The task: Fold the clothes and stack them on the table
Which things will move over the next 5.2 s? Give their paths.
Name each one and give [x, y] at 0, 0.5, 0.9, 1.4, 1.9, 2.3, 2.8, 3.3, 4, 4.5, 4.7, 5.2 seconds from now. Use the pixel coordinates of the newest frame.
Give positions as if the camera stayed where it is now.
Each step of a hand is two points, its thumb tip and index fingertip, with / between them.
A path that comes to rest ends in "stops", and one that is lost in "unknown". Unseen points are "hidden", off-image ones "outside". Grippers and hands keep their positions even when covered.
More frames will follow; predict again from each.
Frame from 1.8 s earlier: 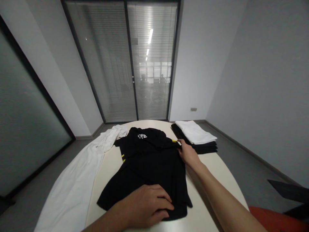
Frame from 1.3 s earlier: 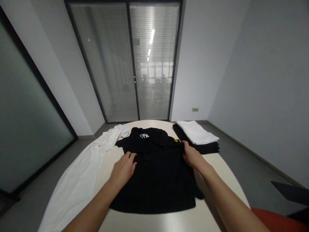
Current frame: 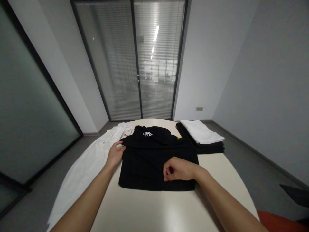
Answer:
left hand: [127, 146]/[124, 141] [131, 155]/[128, 150] [127, 162]/[131, 152] [119, 153]/[125, 146] [153, 178]/[155, 177] [147, 165]/[148, 165] [146, 162]/[146, 161] [149, 175]/[156, 166] [157, 189]/[159, 190] [157, 188]/[160, 188] [158, 181]/[158, 184] [151, 187]/[154, 183]
right hand: [166, 181]/[166, 179] [164, 191]/[162, 183] [164, 190]/[163, 186] [187, 182]/[179, 168] [177, 170]/[180, 164] [182, 167]/[180, 166] [178, 155]/[178, 152] [189, 146]/[186, 142] [184, 180]/[182, 175] [172, 193]/[171, 186] [173, 191]/[173, 186] [173, 194]/[170, 186]

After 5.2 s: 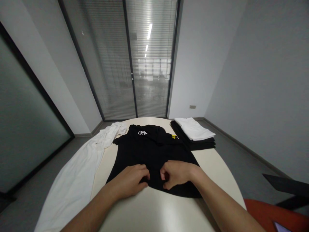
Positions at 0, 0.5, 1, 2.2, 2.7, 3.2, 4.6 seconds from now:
black T-shirt with white logo: [152, 160] [152, 162] [152, 163] [150, 176] [151, 179] [153, 182] [150, 173]
left hand: [146, 186]/[149, 182] [147, 197]/[148, 195] [124, 165]/[123, 161] [126, 155]/[122, 156] [126, 153]/[123, 147] [122, 157]/[126, 156] [133, 141]/[135, 140]
right hand: [167, 191]/[165, 184] [165, 209]/[165, 195] [159, 203]/[155, 192] [168, 154]/[168, 143] [173, 149]/[171, 146] [178, 153]/[175, 149] [167, 134]/[163, 131]

